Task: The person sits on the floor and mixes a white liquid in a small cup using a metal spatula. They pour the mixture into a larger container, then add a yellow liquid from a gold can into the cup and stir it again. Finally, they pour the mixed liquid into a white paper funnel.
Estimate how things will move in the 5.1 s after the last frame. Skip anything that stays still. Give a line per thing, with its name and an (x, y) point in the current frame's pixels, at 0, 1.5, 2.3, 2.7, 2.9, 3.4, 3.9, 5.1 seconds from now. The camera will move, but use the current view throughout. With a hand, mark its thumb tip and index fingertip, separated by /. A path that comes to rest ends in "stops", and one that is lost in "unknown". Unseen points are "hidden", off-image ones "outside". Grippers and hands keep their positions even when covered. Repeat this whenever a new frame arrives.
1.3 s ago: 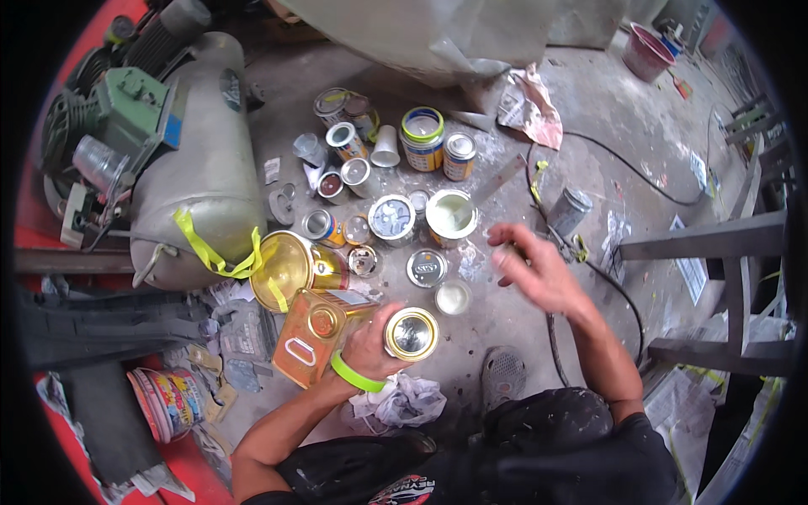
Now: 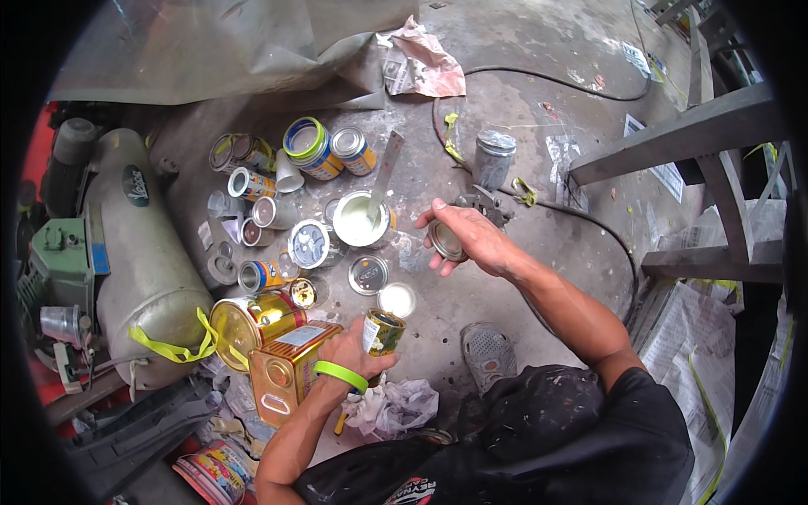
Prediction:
small round gold can: (383, 332) (376, 348) (300, 186) stops
small gold can lid: (444, 240) (355, 356) (293, 184) (287, 187) stops
large rectangular gold can: (290, 370) (290, 370) (300, 375) (301, 375) (301, 367) (310, 390) (348, 367) (349, 357)
small clear mixing cup of white paint: (396, 300) (396, 300) (396, 300) (396, 300) (396, 300) (401, 304) (386, 316) (393, 297)
left hand: (393, 357)/(364, 324) (391, 369)/(344, 325) (331, 419)/(269, 391) (327, 416)/(263, 384) (324, 404)/(254, 376) (307, 433)/(277, 367) (329, 407)/(333, 333) (345, 370)/(352, 304)
right hand: (435, 200)/(418, 230) (379, 371)/(363, 337) (305, 201)/(296, 178) (333, 262)/(329, 234) (415, 311)/(403, 264) (405, 321)/(397, 285) (399, 327)/(379, 296) (405, 308)/(381, 283)

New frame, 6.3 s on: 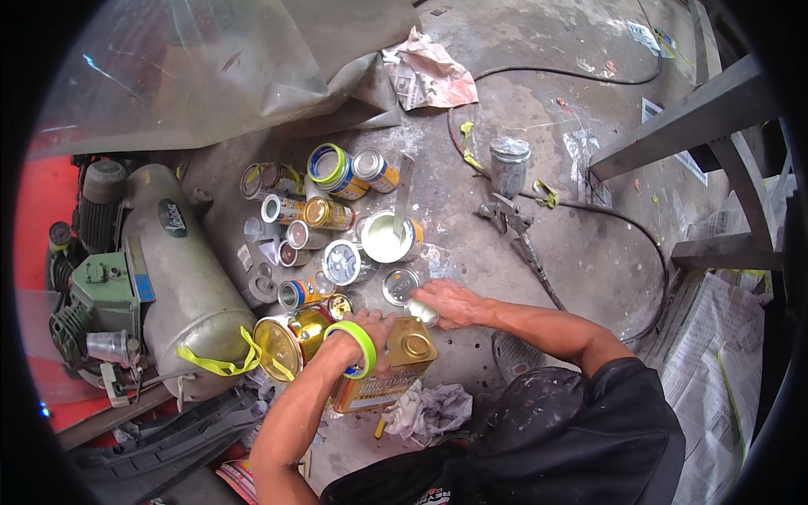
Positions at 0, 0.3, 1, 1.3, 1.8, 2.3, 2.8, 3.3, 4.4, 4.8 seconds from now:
large rectangular gold can: (385, 365) (383, 365) (340, 387) (336, 365) (331, 364) stops
long metal spatula: (403, 196) (403, 196) (403, 196) (403, 196) (397, 197) (445, 200) (420, 312) (425, 323) stops
left hand: (383, 379)/(387, 317) (374, 389)/(380, 323) (341, 421)/(290, 380) (347, 395)/(289, 369) (353, 384)/(296, 361) (351, 379)/(295, 354) stops
right hand: (437, 315)/(414, 297) (431, 321)/(411, 300) (436, 325)/(420, 290) (447, 326)/(433, 268) (392, 206)/(402, 196) (457, 171)/(455, 182) (427, 313)/(428, 303) (431, 320)/(431, 312) stops

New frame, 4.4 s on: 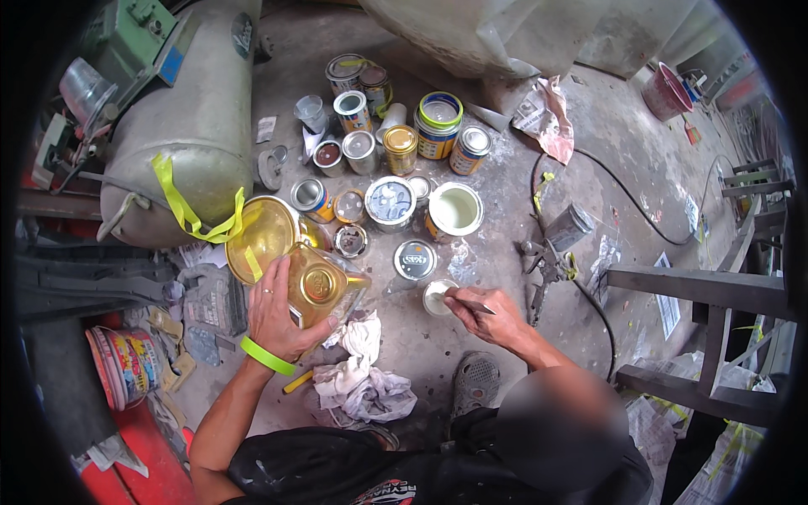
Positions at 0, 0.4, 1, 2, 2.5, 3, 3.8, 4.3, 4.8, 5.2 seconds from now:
long metal spatula: (467, 303) (470, 302) (471, 300) (476, 296) (524, 269) (516, 282) (467, 307) stops
right hand: (452, 303)/(454, 299) (451, 304)/(454, 301) (453, 301)/(456, 299) (457, 297)/(458, 292) (513, 261)/(505, 270) (498, 286)/(494, 282) (460, 313)/(449, 301) stops

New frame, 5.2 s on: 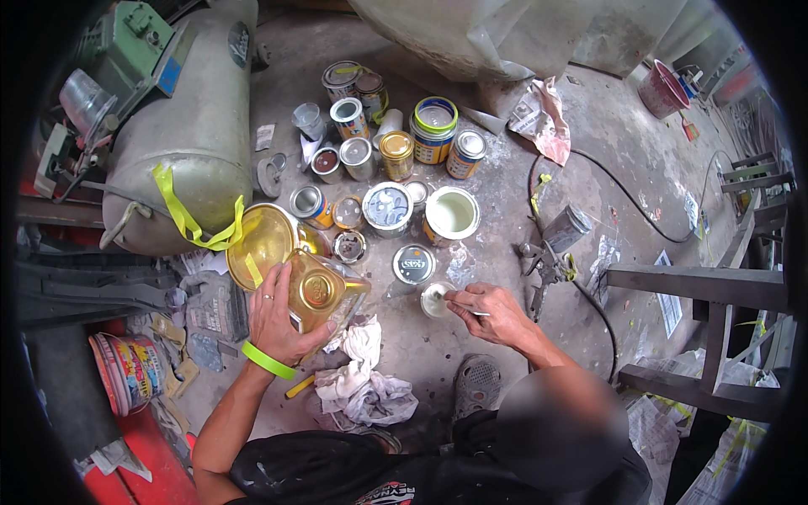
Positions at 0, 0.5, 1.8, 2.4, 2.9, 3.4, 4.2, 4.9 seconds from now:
long metal spatula: (463, 306) (464, 304) (468, 302) (469, 300) (467, 300) (499, 273) (535, 267) (515, 210)
right hand: (459, 315)/(448, 301) (454, 313)/(448, 301) (454, 305)/(450, 296) (455, 302)/(453, 295) (453, 305)/(451, 299) (481, 276)/(478, 280) (524, 260)/(511, 266) (510, 203)/(504, 207)

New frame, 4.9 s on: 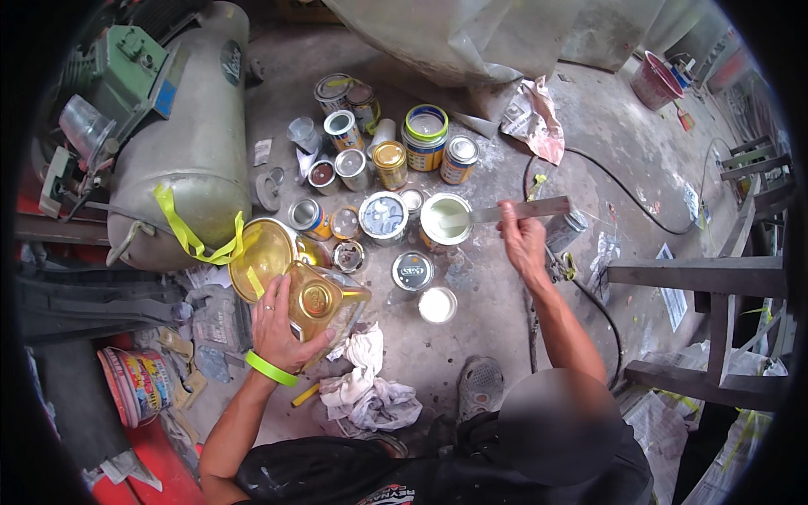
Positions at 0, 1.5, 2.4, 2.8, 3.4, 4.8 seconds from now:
large rectangular gold can: (324, 303) (338, 306) (274, 328) stops
long metal spatula: (508, 212) (470, 179) stops
white paper funnel: hidden hidden (239, 271) (229, 265) (343, 308) (370, 302)
left hand: (326, 335)/(283, 276) (312, 324)/(307, 303) (236, 282)/(236, 279) (224, 276)/(227, 281) (305, 308)/(319, 303) (363, 314)/(328, 282)
right hand: (503, 206)/(498, 209) (529, 278)/(529, 288) (553, 290)/(565, 279) (565, 252)/(564, 240) (373, 306)/(370, 278) (379, 350)/(398, 266)

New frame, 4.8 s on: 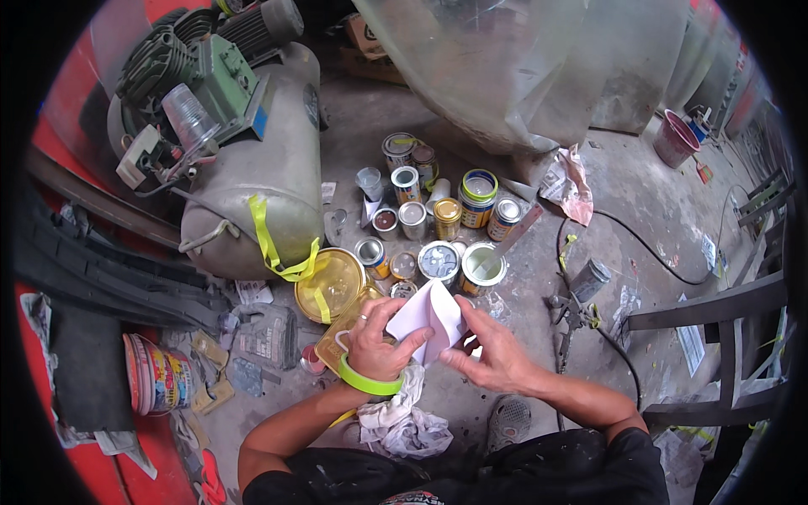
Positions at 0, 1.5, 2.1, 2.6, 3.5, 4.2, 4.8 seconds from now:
white paper funnel: (436, 322) (432, 323) (435, 321) (421, 315) (525, 270) (539, 314) (550, 376)
white paper funnel: hidden hidden (416, 311) (393, 310) (328, 294) (336, 288) (336, 288)
left hand: (427, 332)/(404, 301) (410, 328)/(402, 306) (416, 330)/(404, 306) (399, 322)/(393, 302) (302, 279)/(292, 265) (492, 323)/(487, 304) (538, 390)/(518, 356)
right hand: (439, 360)/(459, 297) (459, 329)/(459, 323) (453, 333)/(459, 306) (458, 326)/(458, 302) (544, 254)/(548, 236) (540, 314)/(545, 303) (549, 330)/(550, 336)

